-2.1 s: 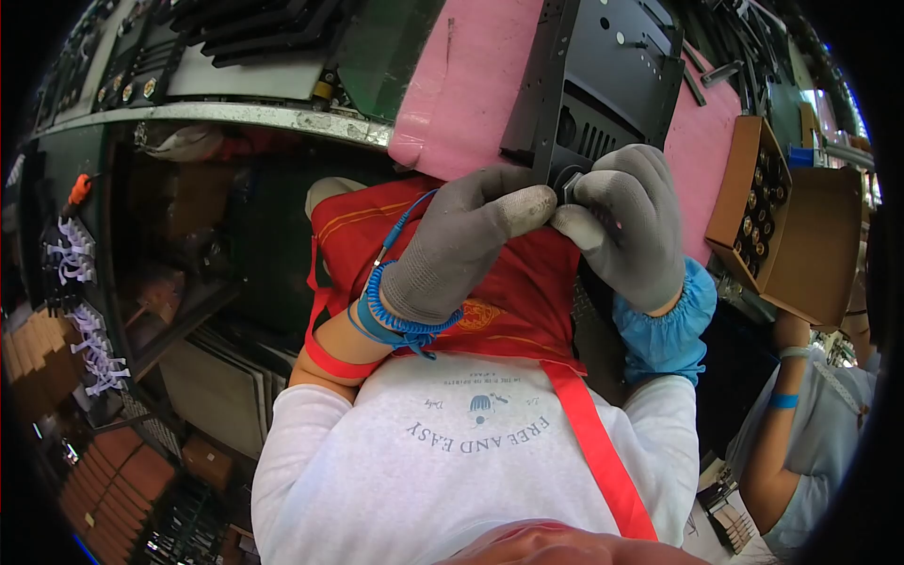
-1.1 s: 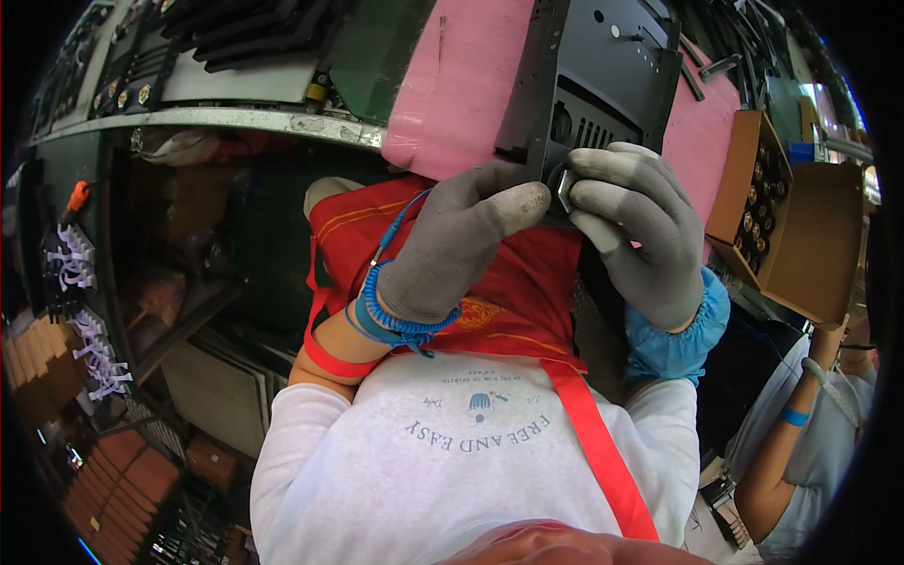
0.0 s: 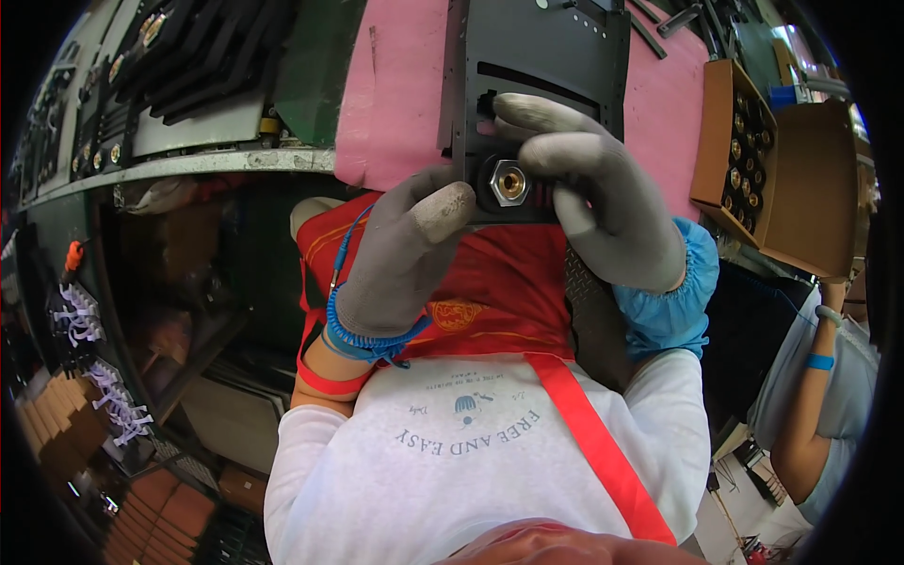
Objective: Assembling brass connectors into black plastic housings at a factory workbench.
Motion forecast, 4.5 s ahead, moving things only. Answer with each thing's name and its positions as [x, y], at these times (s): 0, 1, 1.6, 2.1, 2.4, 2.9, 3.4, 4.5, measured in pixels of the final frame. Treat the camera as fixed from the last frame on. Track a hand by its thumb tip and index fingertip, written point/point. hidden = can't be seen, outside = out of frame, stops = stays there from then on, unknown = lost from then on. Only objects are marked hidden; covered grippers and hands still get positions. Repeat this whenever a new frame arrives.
black plastic housing panel: [540, 78] [536, 87] [550, 65] [567, 71] [543, 77] stops
brass connector with black collar: hidden hidden hidden [747, 120] [710, 126] [589, 259] [529, 294] [527, 274]
left hand: [457, 191]/[495, 169] [442, 186]/[485, 161] [422, 185]/[468, 161] [436, 183]/[466, 169] [396, 241]/[378, 185] [554, 316]/[550, 267] [493, 293]/[508, 278] [475, 253]/[508, 247]
right hand: [556, 188]/[512, 156] [576, 195]/[549, 134] [529, 214]/[524, 145] [743, 103]/[763, 97] [689, 142]/[723, 94] [571, 320]/[615, 220] [537, 412]/[516, 409] [537, 310]/[558, 278]

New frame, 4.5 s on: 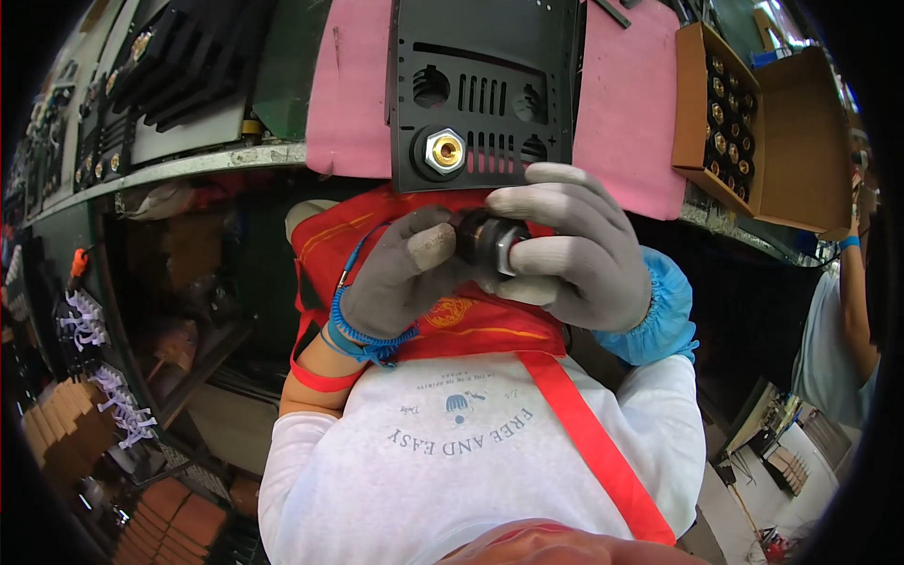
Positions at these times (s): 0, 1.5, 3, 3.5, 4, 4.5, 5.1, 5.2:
black plastic housing panel: [483, 56] [463, 112] [494, 101] [494, 95] [502, 95] [510, 98] [516, 96] [523, 96]
brass connector with black collar: [444, 151] [432, 195] [449, 166] [450, 165] [454, 159] [465, 157] [471, 162] [476, 159]
brass connector with black collar: [492, 244] [523, 177] [554, 176] [555, 183] [561, 187] [565, 182] [571, 192] [577, 192]
left hand: [438, 226]/[475, 222] [506, 229]/[524, 201] [515, 197]/[518, 156] [522, 171]/[534, 173] [524, 168]/[542, 174] [534, 173]/[546, 176] [542, 193]/[545, 168] [547, 198]/[548, 168]
right hand: [504, 281]/[518, 241] [540, 207]/[547, 172] [544, 216]/[560, 171] [568, 206]/[567, 183] [582, 222]/[572, 206] [558, 216]/[570, 183] [590, 233]/[611, 203] [583, 254]/[617, 229]

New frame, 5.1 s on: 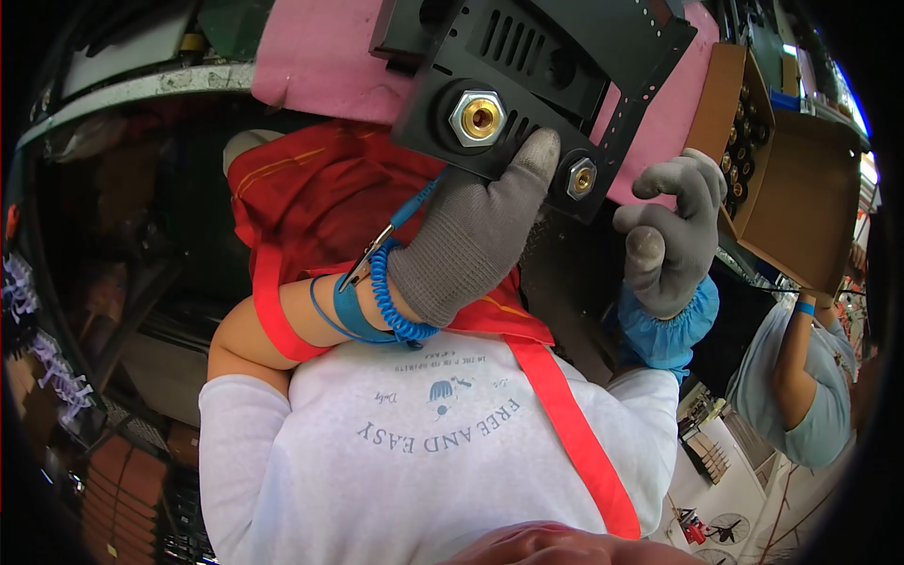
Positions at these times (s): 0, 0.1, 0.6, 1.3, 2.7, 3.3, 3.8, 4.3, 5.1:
black plastic housing panel: [537, 49] [543, 52] [563, 10] hidden hidden hidden hidden hidden hidden
black plastic housing panel: [400, 31] [400, 31] [400, 31] [400, 31] outside outside outside stops
brass connector with black collar: [476, 117] [480, 115] [468, 138] hidden hidden hidden hidden hidden hidden
brass connector with black collar: [579, 177] [584, 177] [589, 193] hidden hidden hidden hidden hidden hidden
brass connector with black collar: hidden hidden hidden hidden hidden [725, 148] [597, 127] [449, 161] [386, 184]
black cap with hex nut: hidden hidden hidden hidden hidden hidden hidden [495, 158] [423, 185]
right hand: [602, 236]/[622, 202] [592, 260]/[619, 230] [585, 213]/[605, 183] unknown

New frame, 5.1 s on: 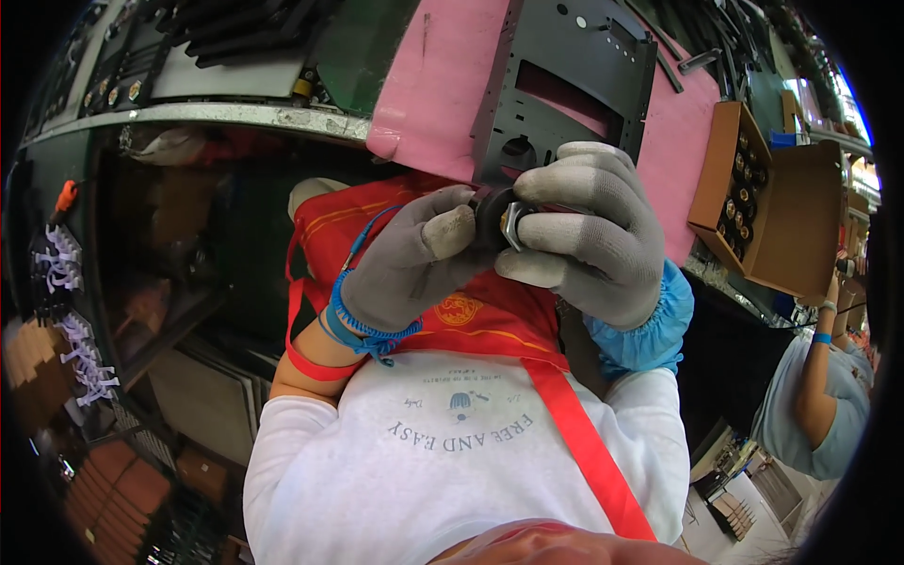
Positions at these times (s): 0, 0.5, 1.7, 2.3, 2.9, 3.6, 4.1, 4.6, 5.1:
black plastic housing panel: [572, 78] [572, 78] [560, 118] [565, 113] [584, 104] [572, 109] [593, 111] [591, 93] [591, 93]
brass connector with black collar: [487, 223] [475, 223] [514, 208] [515, 190] [526, 181] [529, 183] [526, 178] stops
brass connector with black collar: hidden hidden hidden hidden hidden hidden hidden [758, 185] [604, 235]
black cap with hex nut: [513, 225] [585, 194] [550, 168] [521, 191] [525, 181] [523, 182] [521, 176] stops
left hand: [445, 205]/[496, 197] [433, 223]/[463, 215] [459, 188]/[507, 187] [479, 186]/[516, 182] [477, 178]/[523, 174] [480, 172]/[528, 175] [476, 169]/[511, 177] [408, 181]/[430, 148] [576, 276]/[601, 243]
right hand: [510, 276]/[524, 234] [557, 226]/[580, 195] [553, 202]/[562, 176] [546, 236]/[537, 189] [521, 241]/[536, 193] [580, 249]/[602, 233] [753, 202]/[754, 169] [740, 185]/[761, 163] [624, 282]/[603, 190]

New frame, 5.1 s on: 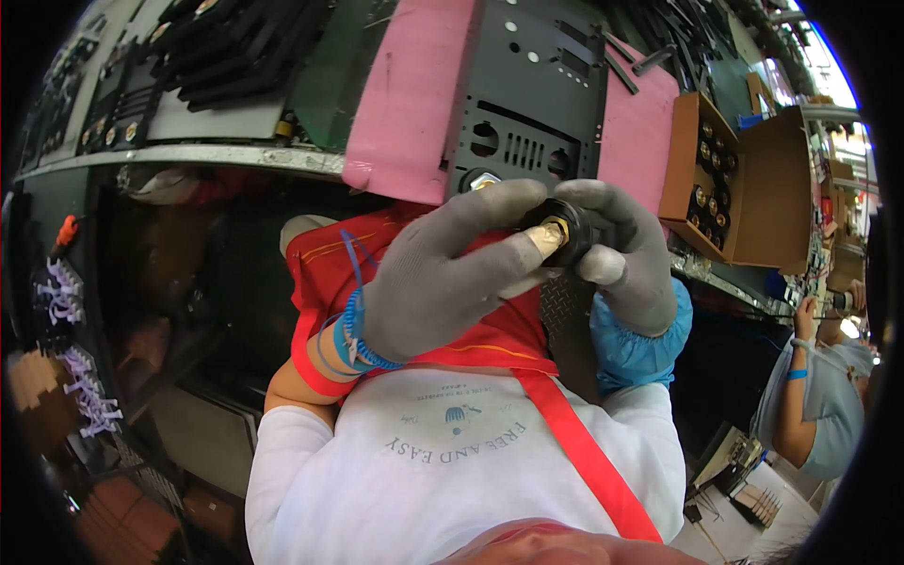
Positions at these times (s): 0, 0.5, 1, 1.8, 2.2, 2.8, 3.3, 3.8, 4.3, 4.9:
black plastic housing panel: [534, 102] [534, 102] [534, 102] [520, 122] [516, 143] [519, 136] [517, 137] [520, 134] [524, 105] [519, 124]
brass connector with black collar: [484, 184] [484, 184] [484, 184] [453, 200] [444, 225] [452, 199] [465, 200] [468, 194] [496, 191] [470, 198]
brass connector with black collar: [557, 233] [484, 259] [476, 264] [530, 227] [533, 248] [552, 227] [553, 223] [558, 219] [572, 216] [562, 226]
black cap with hex nut: [480, 182] [480, 182] [480, 182] [449, 200] [439, 225] [448, 199] [461, 200] [465, 194] [494, 193] [466, 199]
black cap with hex nut: hidden [505, 266] [492, 266] [542, 129] [535, 143] [552, 227] [554, 223] [558, 219] [570, 217] [559, 226]
left hand: [537, 276]/[552, 239] [460, 272]/[466, 256] [435, 261]/[473, 241] [498, 248]/[519, 229] [508, 272]/[528, 258] [502, 207]/[531, 209] [516, 213]/[535, 210] [517, 204]/[541, 208] [544, 198]/[556, 213] [538, 212]/[555, 212]
right hand: [580, 274]/[555, 194] [505, 344]/[489, 345] [498, 308]/[511, 266] [541, 155]/[548, 134] [535, 171]/[541, 151] [562, 258]/[565, 225] [565, 247]/[563, 224] [567, 244]/[569, 221] [571, 251]/[589, 213] [614, 254]/[620, 249]

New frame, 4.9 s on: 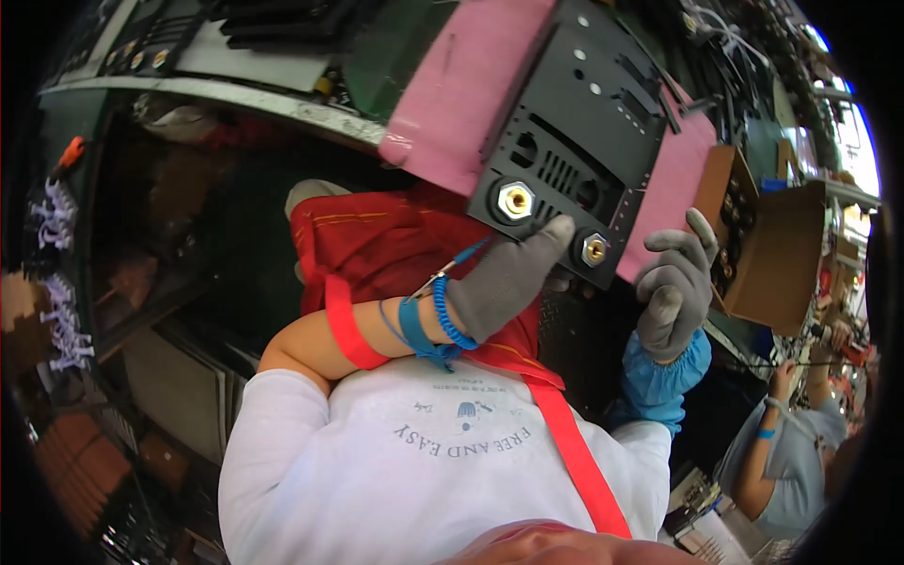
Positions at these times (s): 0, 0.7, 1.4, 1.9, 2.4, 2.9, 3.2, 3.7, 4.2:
black plastic housing panel: [576, 141] outside outside outside outside stops
black plastic housing panel: hidden hidden [572, 133] [572, 133] [572, 133] [622, 142] [647, 163] stops
brass connector with black collar: [514, 201] [388, 95] outside outside hidden hidden hidden hidden hidden
brass connector with black collar: [593, 249] [534, 134] outside outside hidden hidden hidden hidden hidden
brass connector with black collar: hidden hidden hidden hidden hidden [711, 243] [744, 253] [628, 223] [556, 245]
black cap with hex nut: [510, 201] [381, 96] outside outside hidden hidden hidden hidden hidden
black cap with hex nut: [590, 249] [530, 134] outside outside hidden hidden hidden hidden hidden
left hand: [574, 230]/[588, 233] [474, 149]/[493, 110] outside outside outside [586, 118]/[569, 63] [622, 135]/[623, 77] [604, 269]/[625, 225] [538, 280]/[550, 243]
right hand: [641, 288]/[641, 283] [490, 202]/[510, 40] outside [720, 73]/[720, 37] [703, 254]/[711, 235] [703, 247]/[714, 227] [741, 259]/[757, 238] [661, 244]/[613, 183] [585, 237]/[563, 217]

